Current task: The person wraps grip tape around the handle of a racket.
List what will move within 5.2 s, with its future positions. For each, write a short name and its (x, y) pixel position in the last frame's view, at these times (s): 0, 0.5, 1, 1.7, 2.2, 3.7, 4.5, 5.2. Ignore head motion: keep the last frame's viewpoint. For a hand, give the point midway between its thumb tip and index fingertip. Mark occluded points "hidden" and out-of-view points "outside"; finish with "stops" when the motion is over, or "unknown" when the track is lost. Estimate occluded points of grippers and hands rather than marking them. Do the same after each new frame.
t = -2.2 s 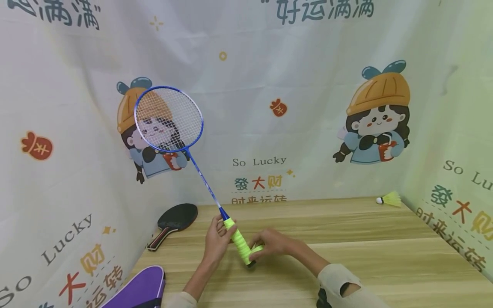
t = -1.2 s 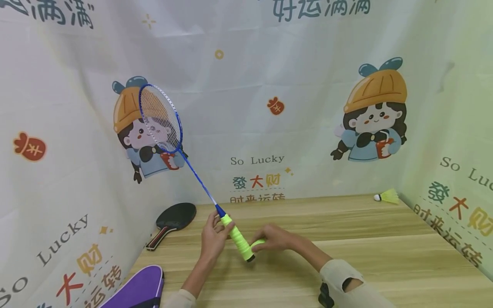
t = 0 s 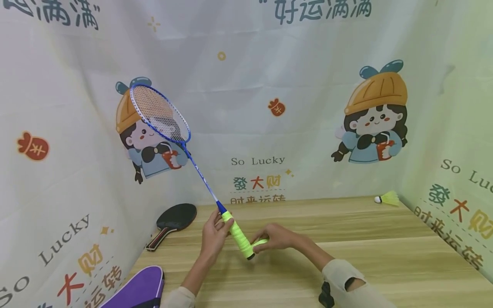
blue badminton racket: (196, 169) (197, 165) (197, 160) (198, 163) (198, 156) (194, 158) (194, 159) (194, 167)

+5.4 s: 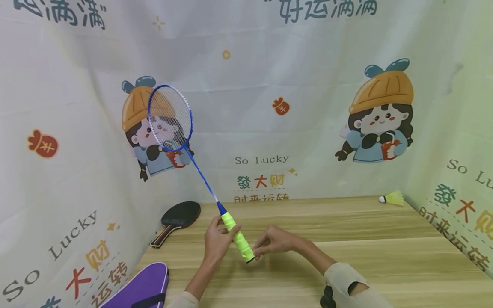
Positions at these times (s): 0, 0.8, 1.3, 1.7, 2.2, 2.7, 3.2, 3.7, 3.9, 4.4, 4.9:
blue badminton racket: (196, 165) (192, 169) (193, 168) (195, 171) (195, 178) (194, 180) (207, 186) (231, 201) (241, 201) (261, 206) (273, 213)
neon yellow grip tape: (240, 239) (240, 238) (239, 237) (243, 240) (250, 244) (257, 241) (275, 242) (309, 242) (318, 243) (346, 240) (361, 237)
left hand: (230, 215) (228, 212) (227, 211) (229, 213) (224, 207) (228, 208) (243, 212) (210, 203) (201, 201) (179, 198) (183, 201)
right hand: (248, 247) (248, 247) (246, 245) (249, 251) (259, 252) (259, 239) (256, 230) (286, 231) (294, 231) (318, 230) (332, 228)

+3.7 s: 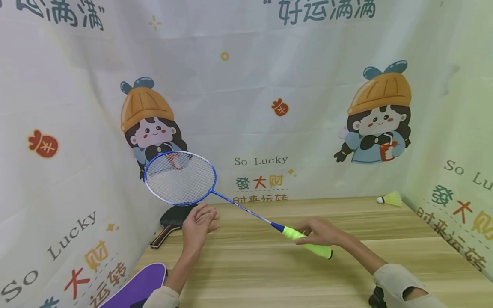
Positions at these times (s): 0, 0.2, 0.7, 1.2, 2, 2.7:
blue badminton racket: (230, 201) (240, 201) (260, 207) (272, 213) (277, 226) (278, 237)
neon yellow grip tape: (307, 242) (317, 243) (344, 241) (359, 238) (356, 228) (354, 234)
left hand: (209, 203) (200, 202) (178, 198) (182, 201) (192, 225) (194, 239)
right hand: (284, 232) (293, 231) (317, 230) (331, 228) (336, 222) (334, 227)

